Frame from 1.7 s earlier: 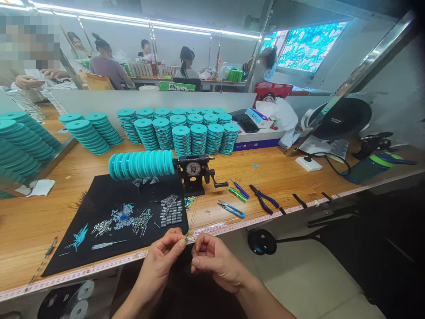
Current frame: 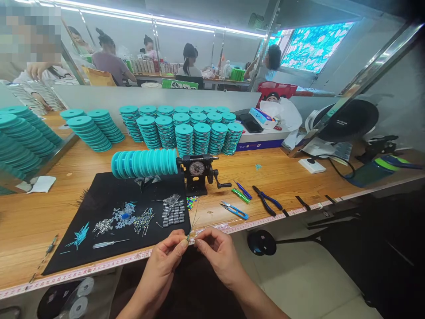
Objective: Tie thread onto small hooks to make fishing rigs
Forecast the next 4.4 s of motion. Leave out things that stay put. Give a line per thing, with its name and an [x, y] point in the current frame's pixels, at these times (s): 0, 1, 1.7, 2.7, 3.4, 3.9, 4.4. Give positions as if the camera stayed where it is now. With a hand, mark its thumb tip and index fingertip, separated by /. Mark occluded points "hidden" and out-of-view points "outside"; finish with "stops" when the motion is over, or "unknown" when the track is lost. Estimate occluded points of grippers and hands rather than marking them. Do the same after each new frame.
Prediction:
thin fishing line rig with small green beads: [189, 239] [188, 243] [179, 277] [192, 306] outside outside outside
left hand: [188, 241]/[190, 246] [189, 245]/[190, 254] [182, 283]/[187, 285] [195, 315]/outside outside outside outside
right hand: [195, 241]/[194, 242] [192, 265]/[194, 266] [184, 273]/[181, 277] [191, 307]/[194, 312] [200, 315]/outside outside outside

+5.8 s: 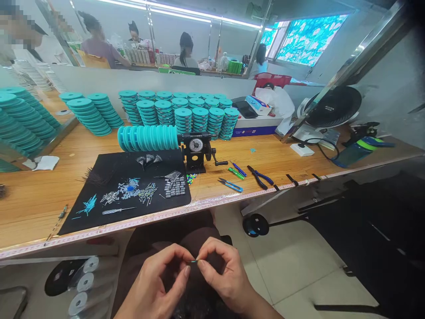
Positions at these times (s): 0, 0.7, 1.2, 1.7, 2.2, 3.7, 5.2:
thin fishing line rig with small green beads: [193, 262] [191, 262] [192, 264] [192, 265] [189, 271] [187, 256] [190, 254]
left hand: [190, 267]/[191, 271] [187, 266]/[186, 277] [187, 268]/[187, 275] [185, 270]/[185, 278] [190, 266]/[183, 279] [186, 258]/[182, 269] unknown
right hand: [199, 261]/[200, 266] [197, 266]/[195, 270] [199, 268]/[196, 270] [199, 269]/[199, 271] [198, 270]/[192, 273] [201, 248]/[197, 253] [199, 244]/[199, 257]

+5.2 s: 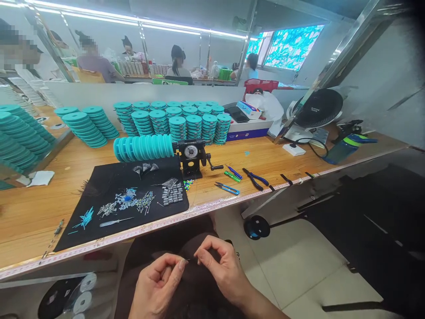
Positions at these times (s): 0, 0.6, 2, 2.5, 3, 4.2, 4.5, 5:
thin fishing line rig with small green beads: [189, 260] [190, 258] [199, 246] [188, 248] [178, 250] [182, 250] [176, 244] [181, 248]
black pliers with dark blue handles: [254, 178] [254, 178] [254, 178] [255, 177] [206, 249] [207, 254] [202, 262] [200, 262]
right hand: [197, 248]/[198, 262] [197, 249]/[194, 245] [201, 239]/[197, 245] [252, 177]/[256, 180] [206, 262]/[201, 264] [206, 262]/[210, 269] [206, 279]/[207, 281] [201, 274]/[200, 276]

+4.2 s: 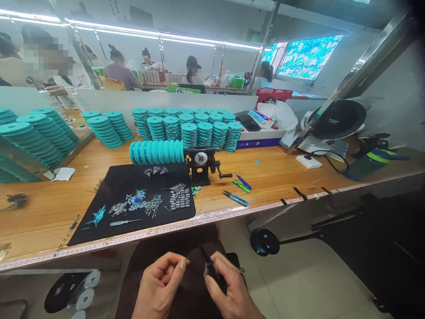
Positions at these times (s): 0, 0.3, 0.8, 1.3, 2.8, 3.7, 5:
thin fishing line rig with small green beads: [188, 261] [182, 253] [187, 258] [189, 263] [187, 265] [186, 259] [192, 254]
black pliers with dark blue handles: [212, 269] [206, 276] [204, 275] [204, 281] [205, 271] [207, 270] [263, 201]
left hand: [189, 260]/[186, 271] [183, 262]/[183, 261] [184, 269]/[188, 264] [188, 265]/[190, 274] [186, 263]/[184, 281] [182, 256]/[187, 275] [192, 256]/[191, 262]
right hand: [211, 277]/[215, 286] [211, 296]/[212, 298] [205, 289]/[205, 292] [204, 292]/[209, 302] [207, 278]/[205, 281] [204, 278]/[209, 288] [258, 205]/[260, 212]

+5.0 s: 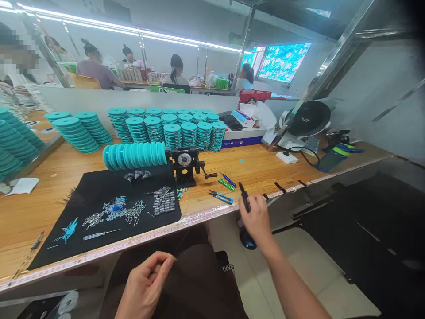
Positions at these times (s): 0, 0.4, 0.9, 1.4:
thin fishing line rig with small green beads: [175, 259] [175, 261] [171, 274] [172, 272]
black pliers with dark blue handles: [245, 198] [247, 184] stops
left hand: [175, 261]/[175, 267] [175, 267]/[176, 270] [175, 279]/[174, 279] [169, 271]/[169, 282]
right hand: [241, 202]/[243, 208] [226, 204]/[223, 198] [184, 276]/[178, 274] [180, 272]/[178, 278]

